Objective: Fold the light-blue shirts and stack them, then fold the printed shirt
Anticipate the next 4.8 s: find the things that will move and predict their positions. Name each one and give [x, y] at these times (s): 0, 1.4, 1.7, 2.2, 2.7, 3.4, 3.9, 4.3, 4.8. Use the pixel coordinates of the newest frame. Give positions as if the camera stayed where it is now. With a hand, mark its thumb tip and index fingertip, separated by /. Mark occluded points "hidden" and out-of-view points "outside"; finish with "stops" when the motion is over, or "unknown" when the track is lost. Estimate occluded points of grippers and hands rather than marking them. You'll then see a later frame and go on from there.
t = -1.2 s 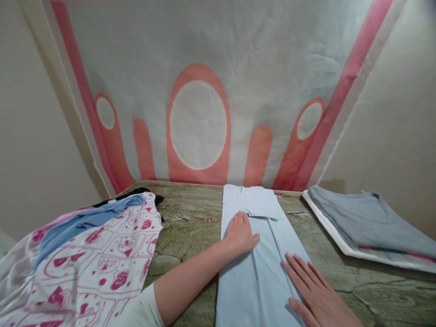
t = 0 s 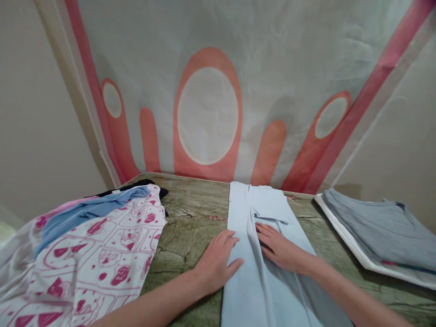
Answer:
left hand: [240, 263]/[242, 243] [235, 256]/[234, 251] [234, 253]/[231, 250] [230, 248]/[226, 247] [237, 295]/[239, 276] [232, 308]/[226, 308] outside [248, 324]/[252, 316] [234, 272]/[232, 266]
right hand: [262, 250]/[249, 237] [257, 252]/[263, 261] [257, 253]/[267, 263] [256, 254]/[265, 265] [257, 259]/[262, 262] [254, 265]/[262, 268] [256, 257]/[263, 267] stops

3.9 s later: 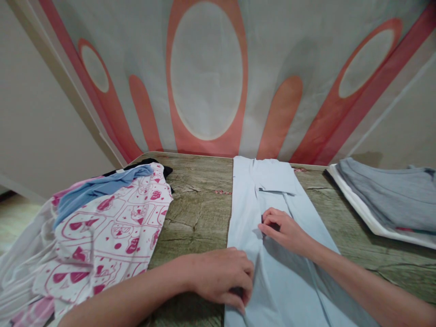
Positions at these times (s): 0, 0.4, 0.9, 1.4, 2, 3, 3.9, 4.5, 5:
light-blue T-shirt: [272, 213] [272, 213] [272, 212] [270, 211] [268, 211] [265, 211] [262, 206] stops
left hand: outside/[247, 314] [253, 282]/[257, 275] [239, 239]/[237, 235] [234, 187]/[229, 196] [231, 189]/[229, 194] [230, 191]/[226, 197] [231, 163]/[230, 161] [232, 160]/[229, 165] [234, 156]/[227, 156]
right hand: [261, 226]/[267, 234] [261, 225]/[268, 234] [261, 225]/[269, 233] [268, 197]/[269, 201] stops

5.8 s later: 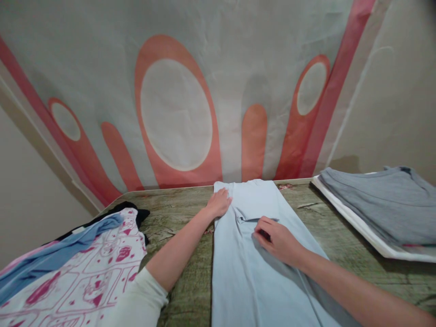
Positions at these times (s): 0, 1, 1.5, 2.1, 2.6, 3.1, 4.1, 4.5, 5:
light-blue T-shirt: [255, 241] [260, 247] [257, 244] [258, 244] [258, 241] [257, 243] [260, 247] stops
left hand: [230, 196]/[228, 190] [227, 214]/[226, 203] [229, 226]/[226, 210] [228, 226]/[227, 211] [219, 216]/[223, 209] stops
right hand: [258, 235]/[258, 238] [264, 232]/[259, 233] [283, 208]/[277, 205] [269, 192]/[269, 188] [270, 197]/[273, 186] [274, 203]/[270, 197] [243, 234]/[242, 235] [244, 245]/[233, 242] [242, 280]/[234, 262]

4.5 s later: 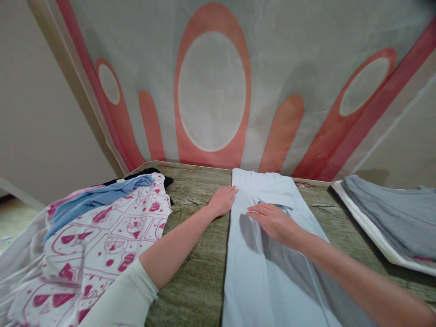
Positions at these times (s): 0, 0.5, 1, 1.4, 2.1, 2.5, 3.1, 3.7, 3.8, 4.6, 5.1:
light-blue T-shirt: [270, 226] [272, 227] [270, 226] [271, 225] [269, 222] [270, 207] [271, 205] [271, 208] [270, 209] [271, 207] [274, 208]
left hand: [235, 197]/[239, 192] [235, 197]/[239, 190] [235, 197]/[238, 190] [235, 196]/[238, 189] [248, 201]/[247, 190] [250, 188]/[251, 180] [237, 254]/[250, 231] [221, 257]/[229, 250] [221, 261]/[228, 254] [227, 281]/[226, 276] [243, 214]/[247, 213]
right hand: [258, 221]/[248, 217] [253, 245]/[247, 232] [237, 267]/[225, 244] [237, 296]/[223, 254] [256, 213]/[251, 199] unknown

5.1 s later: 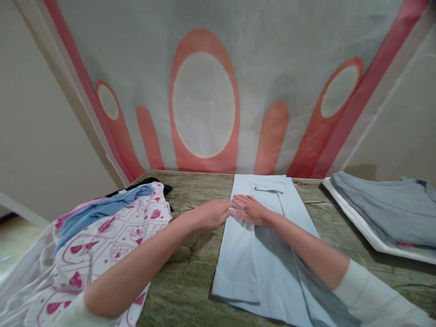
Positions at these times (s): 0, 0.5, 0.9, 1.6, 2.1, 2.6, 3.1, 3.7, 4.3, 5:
light-blue T-shirt: [266, 207] [265, 206] [264, 207] [262, 207] [263, 205] [263, 205] [263, 208] [264, 231] stops
left hand: [236, 214]/[241, 214] [252, 206]/[254, 197] [251, 206]/[254, 197] [250, 207]/[254, 198] [250, 205]/[254, 198] [250, 206]/[255, 198] [253, 218]/[255, 203] [248, 222]/[250, 206] [239, 180]/[236, 174] [231, 176]/[228, 172]
right hand: [234, 214]/[232, 202] [247, 320]/[226, 266] [231, 269]/[216, 252] outside/[208, 277] [237, 286]/[222, 253] [262, 245]/[252, 221] [285, 233]/[281, 213] [287, 223]/[285, 207] [274, 195]/[275, 186] [288, 177]/[290, 176]

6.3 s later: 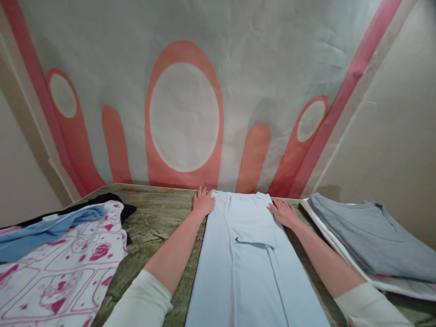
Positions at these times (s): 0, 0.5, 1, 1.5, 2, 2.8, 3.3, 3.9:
light-blue T-shirt: [245, 264] [245, 264] [247, 269] [257, 289] [252, 261] [252, 251] stops
left hand: [213, 196]/[212, 189] [239, 215]/[236, 203] [223, 242]/[225, 228] outside/[241, 314] [237, 277]/[236, 245] [240, 310]/[242, 271] outside outside
right hand: [270, 205]/[272, 199] [263, 223]/[264, 210] [279, 235]/[277, 220] outside/[284, 308] [287, 318]/[270, 271] outside/[272, 289] outside outside

